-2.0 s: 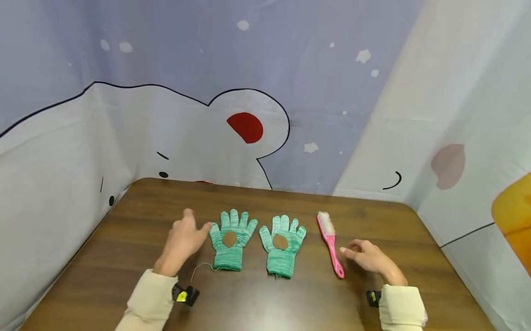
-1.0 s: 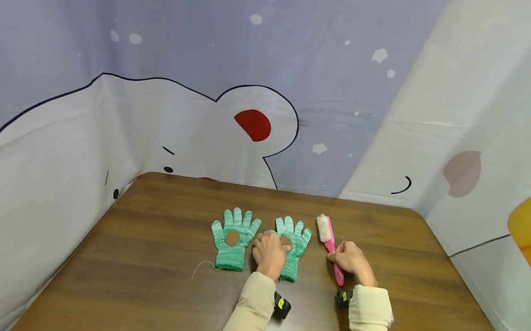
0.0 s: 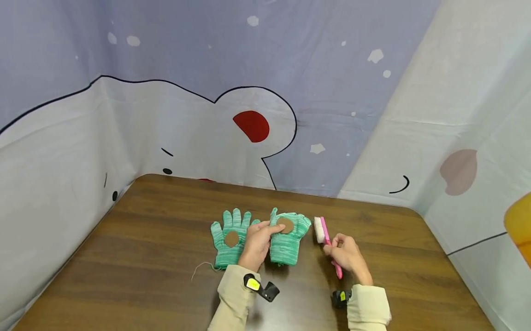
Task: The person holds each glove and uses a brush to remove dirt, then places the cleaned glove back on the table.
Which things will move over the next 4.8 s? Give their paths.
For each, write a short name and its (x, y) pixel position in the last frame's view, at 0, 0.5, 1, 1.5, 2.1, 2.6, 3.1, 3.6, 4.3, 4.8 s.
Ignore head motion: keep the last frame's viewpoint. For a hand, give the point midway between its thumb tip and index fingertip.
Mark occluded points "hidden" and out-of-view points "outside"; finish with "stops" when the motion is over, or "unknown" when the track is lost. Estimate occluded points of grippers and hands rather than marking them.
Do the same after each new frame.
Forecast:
green knit glove: (287, 236) (287, 228) (289, 220) (287, 223) (282, 222) (283, 223) (283, 225) (284, 215) (280, 224) (279, 225)
pink brush with white bristles: (329, 245) (340, 224) (317, 222) (306, 223) (310, 224) (312, 225) (315, 223) (324, 220) (304, 224) (307, 224)
brown round dirt patch: (285, 225) (285, 218) (288, 207) (285, 205) (283, 206) (284, 209) (285, 212) (284, 204) (284, 208) (283, 209)
left hand: (279, 221) (281, 215) (282, 210) stops
right hand: (330, 247) (338, 230) (318, 231) (304, 232) (302, 219) (305, 221) (308, 220) (317, 216) (297, 221) (302, 219)

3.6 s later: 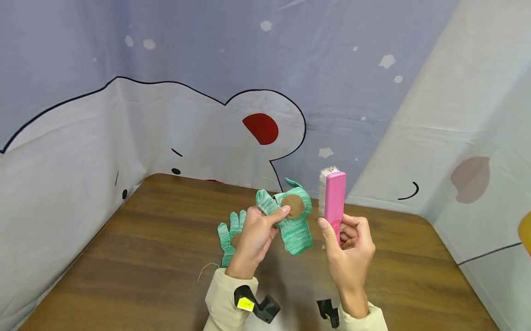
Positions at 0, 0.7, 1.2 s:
green knit glove: (293, 218) (289, 226) (288, 228)
pink brush with white bristles: (334, 223) (314, 227) (315, 227)
right hand: (327, 219) (307, 224) (311, 222)

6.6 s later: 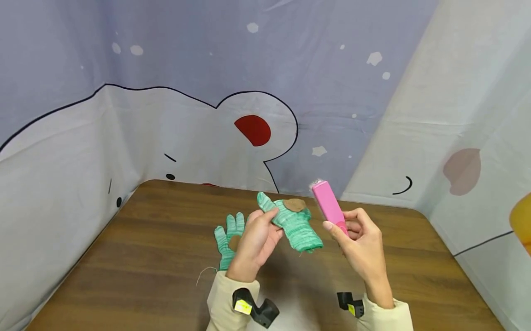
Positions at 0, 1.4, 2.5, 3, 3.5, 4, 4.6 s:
green knit glove: (295, 222) (291, 233) (284, 230) (285, 232) (283, 226) stops
pink brush with white bristles: (340, 225) (326, 229) (326, 229) (311, 228) (318, 227) stops
left hand: (280, 206) (296, 218) (286, 219) (288, 219) (283, 215) (284, 219) (283, 213)
right hand: (331, 223) (316, 226) (317, 224) (304, 224) (312, 225) stops

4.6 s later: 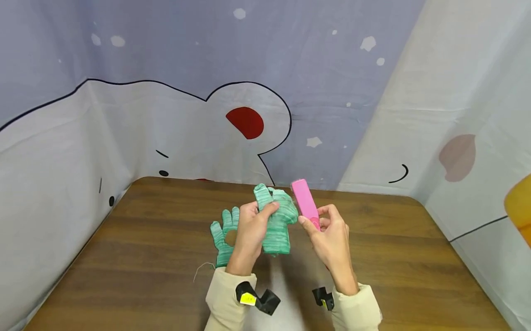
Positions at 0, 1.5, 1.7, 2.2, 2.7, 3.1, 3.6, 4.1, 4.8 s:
green knit glove: (278, 219) (288, 220) (290, 220) (281, 226) (275, 227) (274, 227) (280, 232) (269, 226) (275, 222)
pink brush with white bristles: (314, 221) (316, 220) (321, 219) (308, 221) (305, 223) (306, 225) (309, 226) (306, 227) (302, 227)
left hand: (277, 208) (283, 211) (283, 212) (285, 212) (277, 214) (278, 210) (288, 216) (269, 204) (278, 204)
right hand: (306, 215) (309, 213) (316, 211) (302, 210) (296, 213) (298, 217) (298, 208) (292, 214) (291, 209)

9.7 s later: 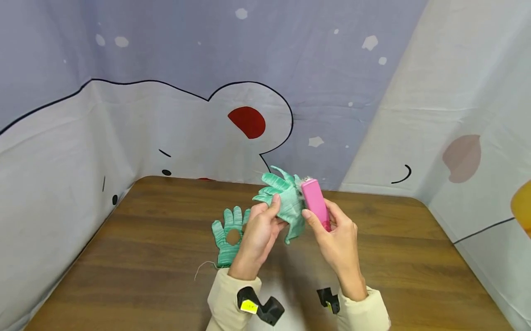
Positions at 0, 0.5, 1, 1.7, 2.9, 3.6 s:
green knit glove: (289, 202) (292, 213) (282, 222) (278, 239) stops
green knit glove with loose thread: (230, 237) (230, 237) (230, 237) (230, 237) (240, 235) (238, 215)
pink brush with white bristles: (323, 223) (330, 222) (338, 221) (334, 223) (328, 226) (331, 227)
brown round dirt patch: (233, 236) (233, 236) (233, 236) (233, 236) hidden (234, 213)
left hand: (285, 196) (281, 200) (280, 207) (266, 219) (229, 229) (230, 207)
right hand: (309, 206) (317, 206) (327, 206) (321, 207) (315, 213) (317, 213)

